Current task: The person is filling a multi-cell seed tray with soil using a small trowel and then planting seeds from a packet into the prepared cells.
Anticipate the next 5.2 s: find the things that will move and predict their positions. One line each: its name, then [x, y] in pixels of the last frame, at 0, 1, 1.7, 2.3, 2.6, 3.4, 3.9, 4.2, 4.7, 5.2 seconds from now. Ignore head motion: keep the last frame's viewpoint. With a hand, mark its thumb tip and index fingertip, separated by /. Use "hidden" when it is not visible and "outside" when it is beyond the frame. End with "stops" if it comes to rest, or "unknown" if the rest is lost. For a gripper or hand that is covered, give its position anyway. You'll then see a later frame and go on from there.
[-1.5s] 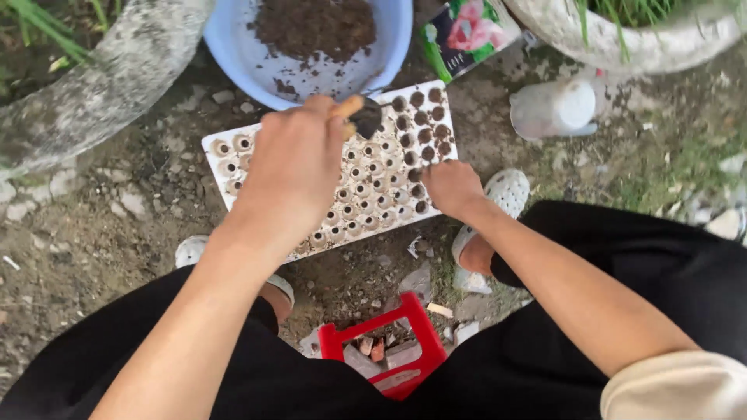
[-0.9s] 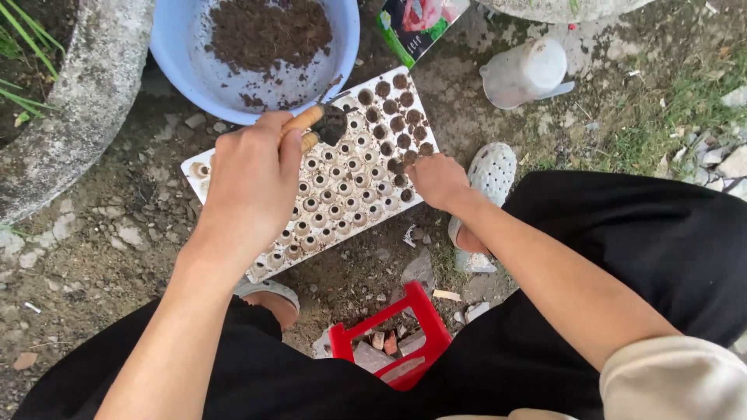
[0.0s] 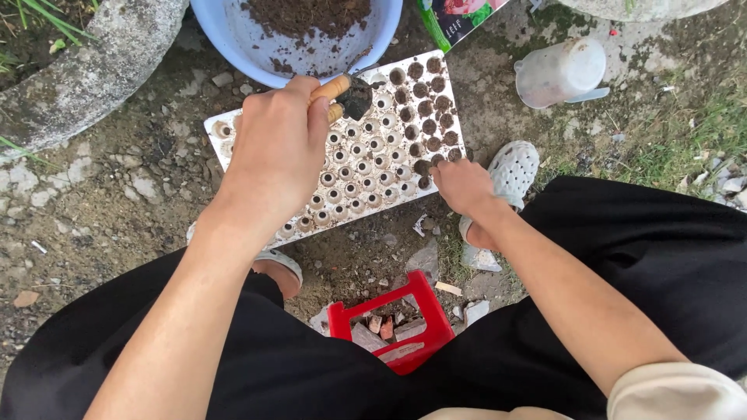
narrow mini trowel with wooden handle: [428, 169] [349, 33] [288, 48] [300, 31] [420, 113] [445, 152] [430, 147] [437, 157] [428, 171] [437, 166]
wooden-handled mini rake and shovel pair: [341, 96] [192, 49] [197, 40] [177, 50] [211, 59] [232, 121] [230, 120] [236, 118] [231, 125] [230, 126]
left hand: [321, 101]/[326, 112] [170, 67]/[190, 79] [174, 52]/[179, 52] [160, 53]/[182, 83] [190, 67]/[195, 72] [207, 132]/[214, 142] [208, 129]/[212, 129] [214, 129]/[215, 129] [208, 136]/[211, 138] [206, 138]/[208, 141]
right hand: [430, 169]/[445, 192] [373, 43]/[361, 34] [318, 46]/[308, 47] [333, 32]/[328, 29] [449, 124]/[444, 120] [468, 157]/[462, 160] [481, 157]/[439, 143] [472, 154]/[461, 156] [468, 180]/[444, 173] [459, 163]/[466, 184]

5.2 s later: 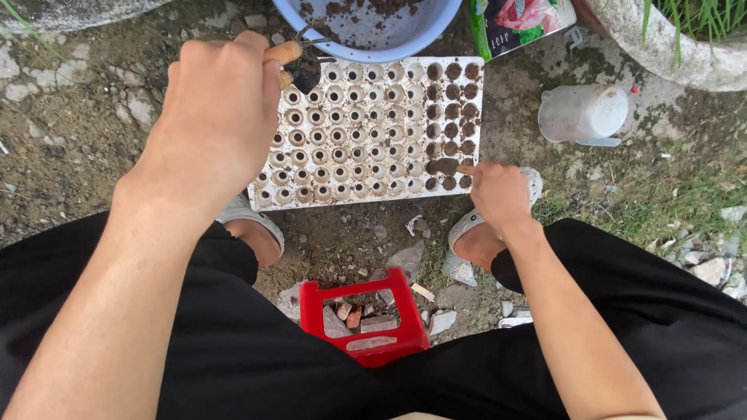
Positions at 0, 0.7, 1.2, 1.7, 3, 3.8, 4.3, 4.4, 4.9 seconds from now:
narrow mini trowel with wooden handle: [459, 168] [459, 171] [460, 155] [452, 152] [449, 170] [444, 176] [441, 186] [442, 183] [450, 178]
wooden-handled mini rake and shovel pair: [294, 62] [295, 61] [293, 67] [300, 70] [363, 109] [358, 109] [360, 112] stops
left hand: [268, 67]/[264, 72] [272, 67]/[267, 67] [271, 71]/[263, 77] [281, 75]/[272, 84] [323, 154]/[353, 114] [342, 138]/[334, 138] [342, 144]/[334, 135] [342, 143]/[334, 134] [331, 154]/[335, 138]
right hand: [481, 170]/[482, 192] [486, 182]/[476, 184] [467, 154]/[470, 165] [464, 148]/[463, 173] [460, 166]/[461, 182] [453, 178]/[455, 195] [458, 188]/[449, 205] [456, 189]/[452, 204] [472, 181]/[458, 195]

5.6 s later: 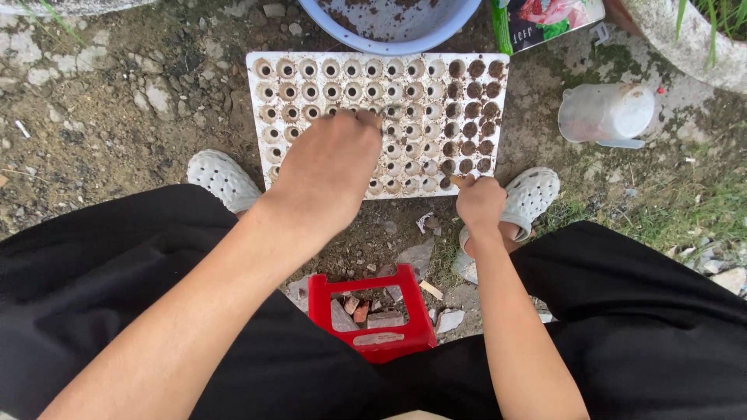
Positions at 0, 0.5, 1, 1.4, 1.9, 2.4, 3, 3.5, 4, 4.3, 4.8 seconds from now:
narrow mini trowel with wooden handle: [458, 180] [474, 189] [465, 190] [471, 201] [442, 209] [448, 218] [464, 198] [459, 202] [459, 196] [461, 203] [462, 195]
wooden-handled mini rake and shovel pair: [376, 118] [399, 269] [415, 188] [377, 192] [369, 198] [367, 198] [370, 193] [364, 185] [368, 188] [372, 192] [372, 185]
left hand: [340, 161]/[350, 142] [403, 237]/[388, 287] [405, 198]/[401, 197] [369, 215]/[364, 200] [364, 219]/[359, 205] [364, 218]/[356, 205] [363, 210]/[359, 200] [362, 202]/[354, 194] [367, 205]/[361, 195] [375, 207]/[370, 201] [369, 196]/[365, 192]
right hand: [473, 179]/[465, 199] [485, 189]/[486, 208] [470, 194]/[469, 211] [480, 205]/[477, 225] [454, 206]/[447, 218] [462, 214]/[457, 226] [478, 200]/[468, 211] [473, 206]/[469, 212] [472, 200]/[472, 197] [473, 212]/[474, 207] [473, 201]/[472, 200]

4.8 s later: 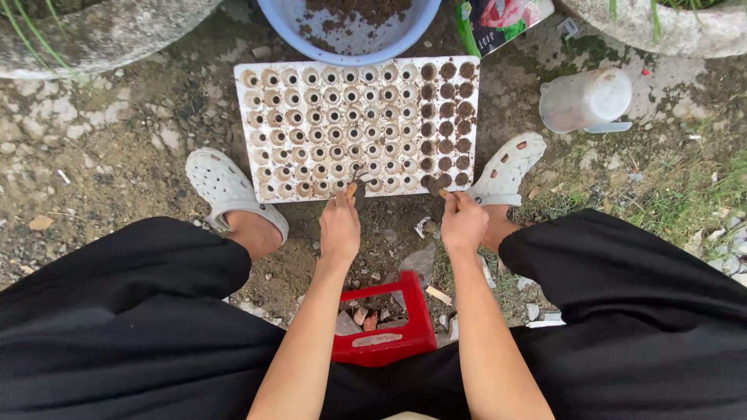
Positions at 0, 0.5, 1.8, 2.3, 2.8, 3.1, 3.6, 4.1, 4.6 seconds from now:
narrow mini trowel with wooden handle: [442, 191] [436, 182] [435, 186] [434, 187] [433, 183] [445, 163] [470, 131] [429, 149] [434, 152]
right hand: [452, 196]/[454, 196] [439, 186]/[441, 189] [441, 186]/[438, 194] [442, 185]/[441, 193] [439, 184]/[438, 194] [453, 166]/[449, 171] [480, 144]/[477, 146] [435, 166]/[419, 174] [443, 167]/[435, 175]

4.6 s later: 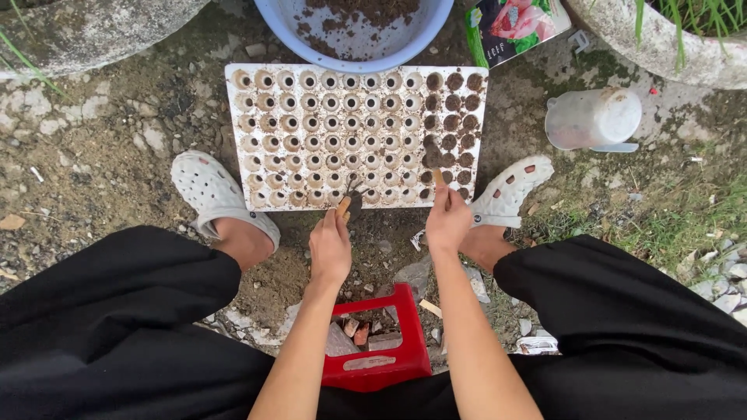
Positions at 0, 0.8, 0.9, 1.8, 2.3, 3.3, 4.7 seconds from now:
narrow mini trowel with wooden handle: [437, 170] [440, 164] [446, 167] [438, 174] [443, 185] [448, 201] [444, 188]
right hand: [446, 187]/[436, 193] [451, 170]/[446, 196] [457, 177]/[452, 204] [446, 187]/[442, 203] [451, 194]/[451, 214] [451, 208]/[452, 225] [443, 194]/[448, 211]

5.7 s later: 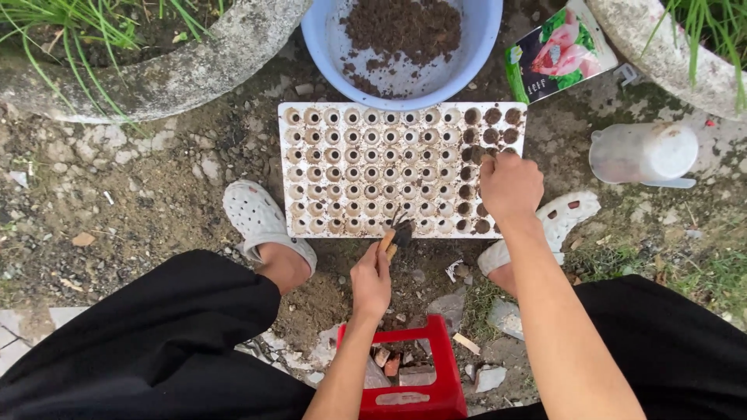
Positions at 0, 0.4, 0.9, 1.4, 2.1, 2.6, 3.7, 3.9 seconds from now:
narrow mini trowel with wooden handle: [484, 159] [491, 144] [488, 137] [489, 122] [538, 152] [369, 183] [357, 201] [357, 201]
wooden-handled mini rake and shovel pair: [393, 237] [391, 234] [391, 231] [396, 227] [364, 200] [329, 194] stops
left hand: [388, 245]/[383, 236] [387, 244]/[381, 234] [386, 244]/[380, 234] [389, 240]/[387, 228] [355, 227]/[351, 216] [331, 221]/[321, 210] [338, 233]/[318, 232] [333, 225]/[314, 219]
right hand: [484, 166]/[494, 180] [497, 157]/[499, 170] [495, 140]/[503, 157] [500, 124]/[498, 139] [549, 156]/[530, 167] [370, 205]/[371, 210] [563, 56]/[568, 62] [568, 48]/[569, 38]

